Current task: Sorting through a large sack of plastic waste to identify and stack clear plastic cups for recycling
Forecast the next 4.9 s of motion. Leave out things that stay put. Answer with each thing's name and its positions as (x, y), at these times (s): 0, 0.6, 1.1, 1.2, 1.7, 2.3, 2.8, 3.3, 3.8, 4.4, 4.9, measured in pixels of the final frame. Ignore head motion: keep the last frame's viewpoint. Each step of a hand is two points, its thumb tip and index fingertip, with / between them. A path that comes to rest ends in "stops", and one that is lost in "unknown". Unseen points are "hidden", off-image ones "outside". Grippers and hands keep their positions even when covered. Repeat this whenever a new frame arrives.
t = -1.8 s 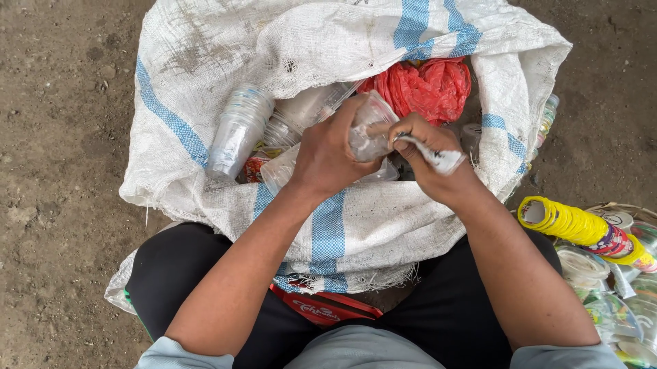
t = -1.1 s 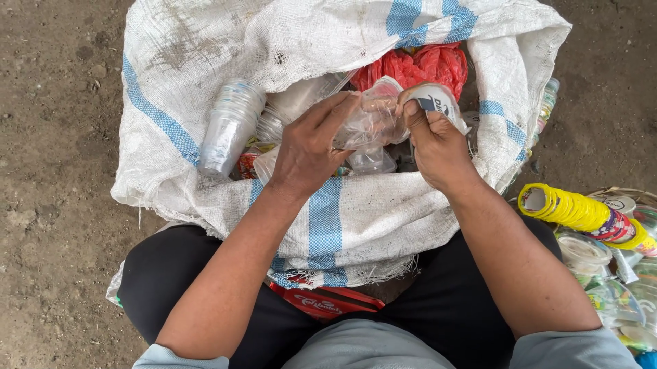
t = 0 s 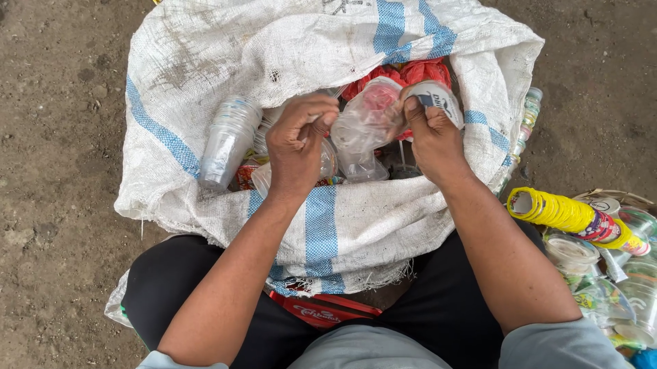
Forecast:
crumpled clear plastic cup: (368, 118) (365, 131) (358, 135) (355, 132) (353, 147) (351, 141) (366, 97) (341, 106) (337, 90) (342, 95) (355, 88)
white printed cup seal: (433, 101) (413, 144) (404, 143) (406, 135) (413, 140) (418, 131) (391, 138) (342, 140) (331, 139) (144, 220) hidden
left hand: (331, 110)/(336, 109) (369, 154)/(362, 111) (370, 157)/(361, 118) (366, 147)/(356, 111) (375, 162)/(368, 126) (363, 160)/(340, 114) (364, 166)/(354, 120) (345, 143)/(337, 142) (325, 143)/(321, 137) (143, 216)/(136, 223) (188, 281)/(199, 271)
right hand: (413, 103)/(409, 135) (380, 166)/(380, 168) (373, 156)/(370, 165) (376, 145)/(371, 152) (377, 153)/(375, 165) (393, 128)/(390, 143) (362, 137)/(361, 136) (341, 147)/(344, 144) (345, 158)/(337, 124) (358, 146)/(349, 121) (364, 132)/(356, 111)

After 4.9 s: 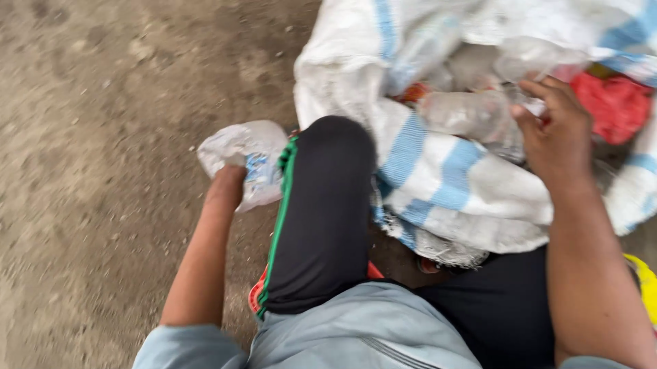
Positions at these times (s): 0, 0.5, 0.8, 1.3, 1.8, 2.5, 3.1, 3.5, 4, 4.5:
crumpled clear plastic cup: (539, 62) (529, 95) (562, 95) (586, 87) (588, 82) (616, 105) outside (639, 95) (630, 99) (606, 102)
wide clear plastic cup: (535, 128) (535, 128) (535, 128) (538, 123) (602, 114) outside outside outside (641, 121) outside
left hand: (234, 182)/(246, 178) (370, 92)/(371, 54) (444, 145)/(467, 89) (489, 144)/(484, 94) (506, 148)/(497, 130) (511, 157)/(573, 67) (527, 124)/(533, 61) (533, 113)/(536, 62) (533, 134)/(536, 83) (538, 145)/(545, 77)
right hand: (513, 112)/(523, 86) (550, 105)/(558, 97) (568, 109)/(592, 94) (598, 110)/(636, 79) (610, 111)/(613, 116) (651, 135)/(634, 134) outside outside outside (616, 148)/(609, 140)

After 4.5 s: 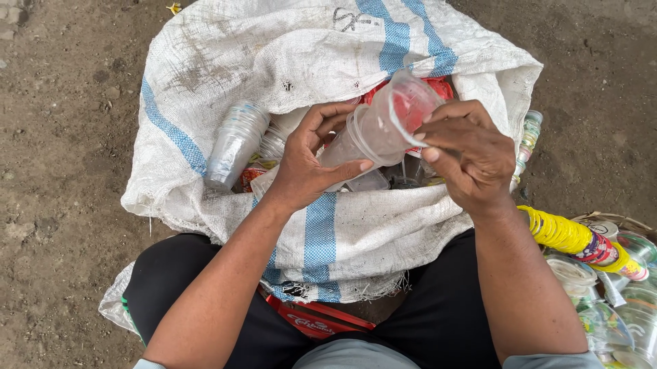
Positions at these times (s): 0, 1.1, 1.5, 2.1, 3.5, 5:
crumpled clear plastic cup: (398, 115) (374, 109) (326, 100) (277, 80) (352, 133) (352, 161)
wide clear plastic cup: (351, 149) (335, 145) (314, 119) (271, 99) (328, 137) (339, 161)
narrow clear plastic cup: (264, 183) (264, 183) (264, 183) (293, 175) hidden hidden
left hand: (371, 166)/(352, 108) (355, 146)/(339, 91) (349, 153)/(325, 62) (305, 102)/(261, 46) (349, 153)/(359, 109) (358, 163)/(353, 128)
right hand: (424, 149)/(418, 142) (415, 120)/(419, 115) (348, 127)/(342, 122) (324, 180)/(329, 159) (358, 143)/(349, 149) (351, 169)/(354, 204)

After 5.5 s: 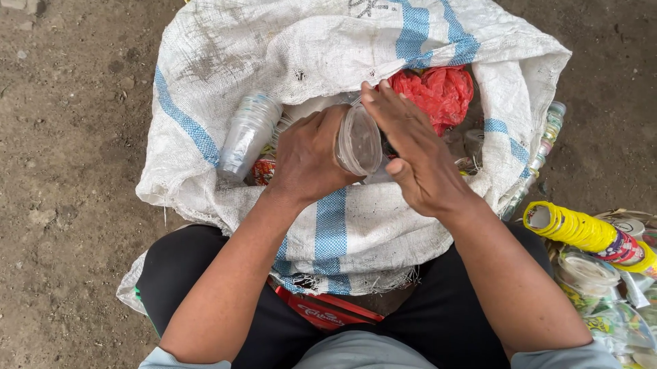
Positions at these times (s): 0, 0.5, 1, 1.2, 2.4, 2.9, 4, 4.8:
crumpled clear plastic cup: (358, 139) (362, 170) (345, 160) (346, 161) (255, 106) (268, 135) (229, 110) hidden
wide clear plastic cup: (342, 141) (358, 173) (339, 175) (341, 173) (259, 118) (268, 148) (233, 127) hidden
narrow clear plastic cup: hidden hidden hidden hidden (312, 172) (381, 141) (399, 127) (399, 127)
plastic cup with yellow lettering: hidden hidden hidden hidden hidden (332, 177) hidden (365, 155)
red and orange cup seal: (264, 170) (264, 170) (264, 170) (264, 170) (264, 170) (264, 170) (264, 170) (341, 156)
left hand: (376, 159)/(350, 118) (381, 165)/(365, 150) (341, 120)/(349, 108) (324, 103)/(352, 112) (211, 74)/(221, 80) (284, 102)/(255, 98) (255, 82)/(205, 68) (363, 170)/(362, 128)
right hand: (394, 165)/(364, 98) (362, 155)/(352, 96) (382, 144)/(374, 129) (386, 135)/(378, 145) (340, 178)/(341, 163) (407, 144)/(404, 133) (305, 185)/(298, 149) (367, 151)/(372, 123)

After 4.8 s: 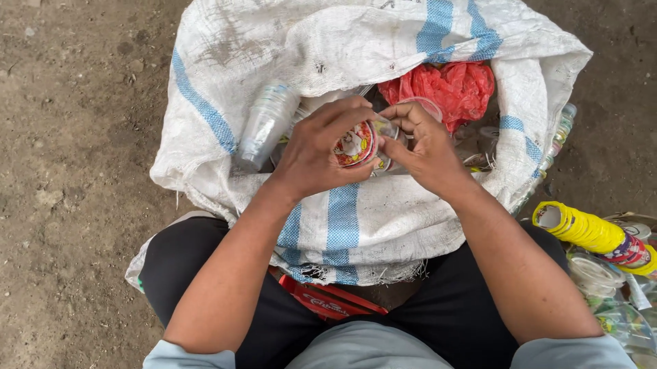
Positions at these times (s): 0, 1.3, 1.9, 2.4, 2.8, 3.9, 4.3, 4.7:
plastic cup with yellow lettering: (378, 144) (331, 132) (327, 137) (347, 142) (347, 135) (355, 155) (344, 162) (337, 174)
red and orange cup seal: (353, 144) (315, 125) (335, 129) (359, 140) (356, 121) (404, 182) (414, 180) (397, 201)
left hand: (374, 160)/(377, 117) (352, 149)/(320, 79) (360, 164)/(335, 109) (376, 151)/(351, 111) (370, 161)/(349, 105) (373, 197)/(376, 152) (353, 197)/(361, 161) (350, 203)/(358, 183)
right hand: (379, 141)/(384, 113) (334, 155)/(340, 115) (346, 160)/(339, 132) (350, 156)/(354, 156) (370, 158)/(376, 148) (379, 190)/(380, 187) (387, 190)/(393, 189) (374, 202)/(371, 201)

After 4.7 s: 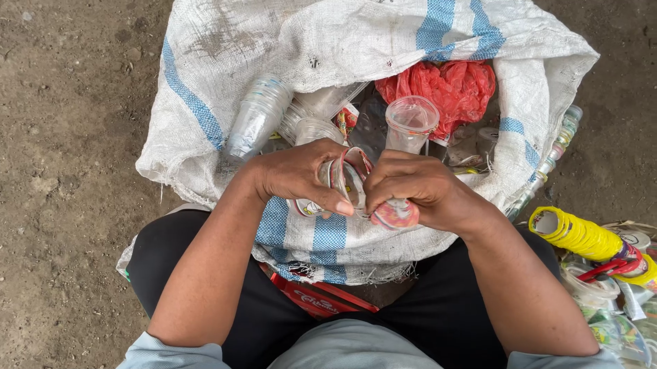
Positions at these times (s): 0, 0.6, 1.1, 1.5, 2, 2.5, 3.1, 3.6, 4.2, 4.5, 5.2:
plastic cup with yellow lettering: (334, 184) (359, 131) (365, 156) (353, 148) (345, 145) (368, 189) (366, 159) (370, 159) (371, 146) (367, 149) (374, 129)
red and orange cup seal: (395, 213) (434, 152) (437, 174) (454, 168) (484, 126) (388, 176) (422, 127) (413, 160) (404, 153) (404, 150) (422, 128)
left hand: (346, 214)/(356, 194) (374, 162)/(356, 80) (387, 188)/(376, 120) (376, 189)/(370, 115) (358, 197)/(357, 105) (377, 242)/(388, 97) (358, 187)/(377, 117) (366, 186)/(386, 117) (366, 171)/(375, 112) (352, 169)/(378, 114) (371, 160)/(362, 79)
right hand: (371, 215)/(368, 215) (401, 147)/(405, 143) (387, 180)/(396, 182) (406, 171)/(411, 174) (441, 125)/(447, 114) (389, 170)/(382, 153) (384, 140)/(398, 122) (381, 170)/(383, 181) (386, 156)/(386, 171) (377, 155)/(383, 166) (401, 128)/(389, 115)

